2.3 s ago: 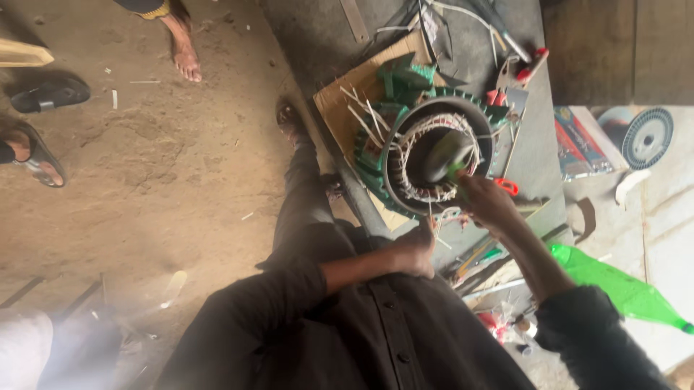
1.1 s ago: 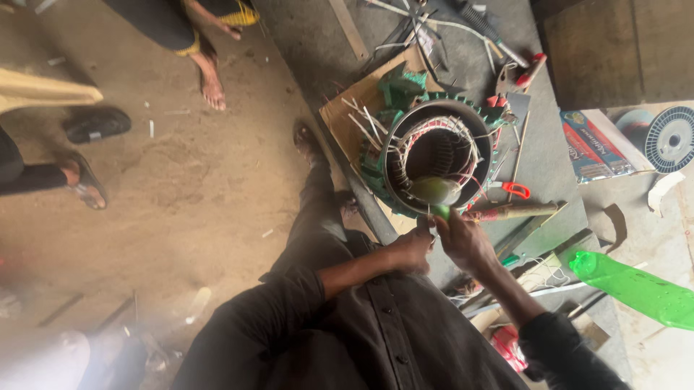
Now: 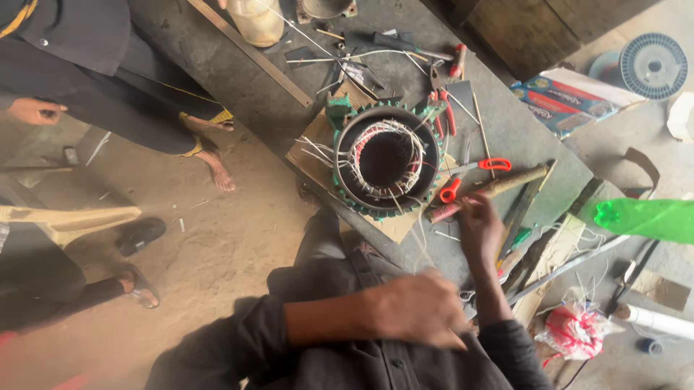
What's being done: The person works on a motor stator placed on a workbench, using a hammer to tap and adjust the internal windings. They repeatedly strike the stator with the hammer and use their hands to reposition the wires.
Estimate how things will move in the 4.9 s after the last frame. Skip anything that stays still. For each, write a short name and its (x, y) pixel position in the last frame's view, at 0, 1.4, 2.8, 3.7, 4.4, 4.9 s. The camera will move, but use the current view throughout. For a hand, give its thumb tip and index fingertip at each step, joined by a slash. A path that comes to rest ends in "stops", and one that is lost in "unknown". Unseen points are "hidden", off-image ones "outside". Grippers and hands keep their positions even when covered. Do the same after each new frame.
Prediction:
white binding string: (412, 230) (468, 264) (398, 209) (427, 220) (418, 219) (405, 170)
left hand: (459, 353)/(449, 332) (389, 189)/(356, 134) (398, 196)/(357, 140) (406, 200)/(372, 147) stops
right hand: (463, 202)/(472, 195) (390, 149)/(393, 169) (392, 231)/(398, 237) (399, 182)/(402, 181) (395, 187)/(394, 168) (473, 172)/(468, 139)

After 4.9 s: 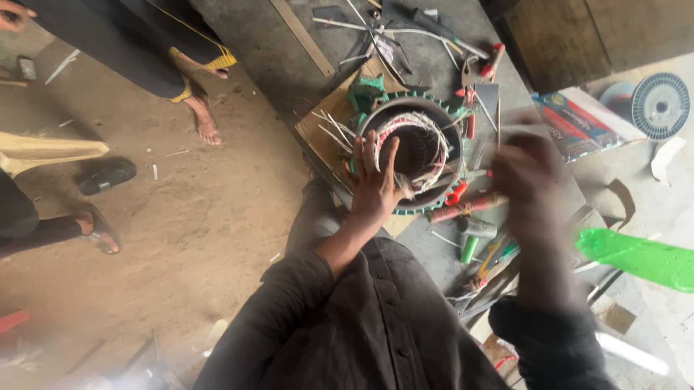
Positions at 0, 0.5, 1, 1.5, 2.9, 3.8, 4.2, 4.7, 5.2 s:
green motor stator: (410, 152) (408, 154) (404, 165) (399, 178) (411, 169) (411, 166) (411, 161) stops
white binding string: (445, 179) (446, 238) (408, 234) (408, 234) (378, 205) (364, 204) (351, 218) (350, 217) (357, 218)
left hand: (413, 196)/(395, 140) (413, 195)/(356, 149) (409, 204)/(343, 175) (389, 207)/(343, 152) (373, 188)/(376, 184) (375, 196)/(373, 184) (379, 193)/(382, 172) stops
right hand: (500, 189)/(503, 153) (491, 306)/(486, 307) (491, 120)/(478, 120) (483, 171)/(493, 164) (412, 179)/(400, 175) (330, 199)/(348, 203) (388, 197)/(399, 192) (373, 214)/(374, 216) (387, 194)/(389, 189)

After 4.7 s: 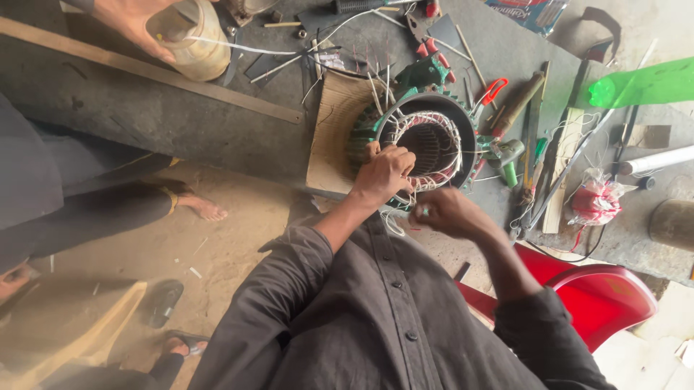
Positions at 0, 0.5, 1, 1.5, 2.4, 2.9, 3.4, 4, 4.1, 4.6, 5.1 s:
white binding string: (394, 220) (400, 215) (394, 221) (393, 224) (403, 201) (406, 201) (397, 218) (500, 233) (491, 236) (439, 250) (409, 238)
right hand: (418, 211)/(417, 211) (414, 183)/(412, 177) (421, 172)/(421, 174) (629, 182)/(628, 180) (408, 180)/(420, 186) (423, 167)/(421, 156) (441, 156)/(432, 150) (617, 265)/(606, 205) (605, 299)/(598, 249) (548, 385)/(546, 371) (443, 246)/(445, 240)

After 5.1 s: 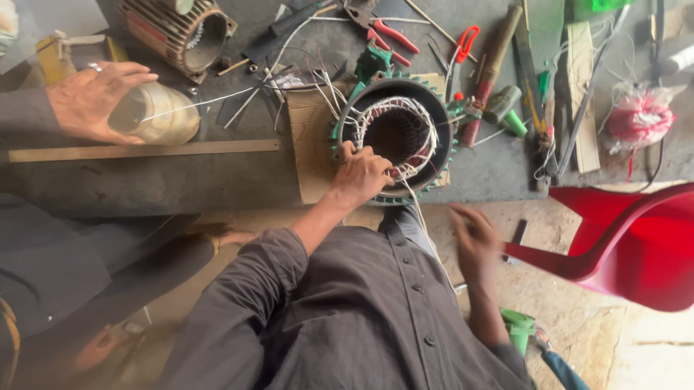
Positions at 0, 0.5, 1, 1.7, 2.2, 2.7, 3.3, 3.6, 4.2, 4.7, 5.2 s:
green-handled mallet: (505, 109) (505, 109) (505, 109) (502, 107) (487, 195) (422, 207) (419, 205) (470, 148) (413, 154) (413, 161) (468, 119)
white binding string: (422, 222) (396, 200) (396, 195) (394, 152) (406, 151) (419, 152) (423, 151) (418, 180) (415, 199) (409, 199) (415, 197)
left hand: (393, 180)/(388, 174) (396, 178)/(390, 175) (396, 176)/(393, 173) (383, 162)/(361, 158) (394, 157)/(372, 157) (397, 151)/(382, 162) (400, 152)/(391, 160) (425, 216)/(406, 197) (422, 244)/(414, 221) (416, 259)/(414, 216) (419, 272)/(412, 217)
right hand: (454, 222)/(457, 214) (405, 179)/(402, 185) (403, 154)/(400, 168) (497, 117)/(515, 98) (472, 202)/(468, 190) (408, 228)/(404, 232) (415, 218)/(414, 225) (466, 163)/(454, 182) (429, 157)/(430, 184) (429, 168)/(436, 177) (440, 158)/(448, 161)

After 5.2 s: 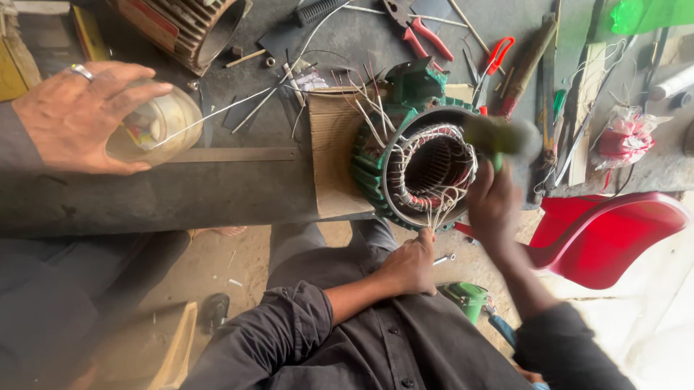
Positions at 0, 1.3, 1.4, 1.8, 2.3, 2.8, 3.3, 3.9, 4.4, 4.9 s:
green-handled mallet: (498, 141) (460, 160) (518, 135) (440, 183) (458, 195) (439, 160) (514, 154) (512, 162) stops
white binding string: (435, 214) (436, 211) (434, 211) (427, 208) (422, 203) (419, 198) (425, 245) (450, 304) (423, 315) (404, 199)
left hand: (438, 292)/(431, 235) (444, 283)/(429, 227) (440, 281)/(430, 226) (437, 273)/(424, 218) (436, 263)/(418, 217) (437, 252)/(411, 212) (447, 316)/(423, 307) outside outside (276, 308)/(265, 302)
right hand: (464, 178)/(469, 178) (472, 177)/(470, 197) (473, 174)/(468, 197) (451, 203)/(455, 218) (444, 219)/(447, 208) (465, 178)/(457, 196) (504, 158)/(513, 165) (420, 194)/(405, 203) (429, 172)/(422, 179) (430, 156)/(429, 172)

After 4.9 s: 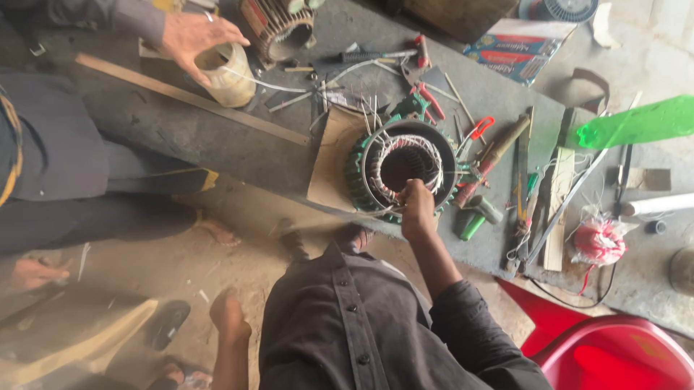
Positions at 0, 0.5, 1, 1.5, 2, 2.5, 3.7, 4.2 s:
white binding string: (382, 211) (388, 203) (387, 223) (371, 213) (383, 231) (374, 234) (369, 224) (374, 230)
left hand: (239, 276)/(231, 274) (391, 184)/(395, 127) (383, 177)/(377, 147) (386, 193)/(383, 144) (400, 205)/(389, 147) stops
right hand: (411, 180)/(407, 192) (396, 152)/(401, 173) (385, 167)/(390, 187) (380, 193)/(388, 210) (376, 265)/(399, 243) (407, 187)/(409, 187) (393, 182)/(392, 179) (409, 205)/(408, 209)

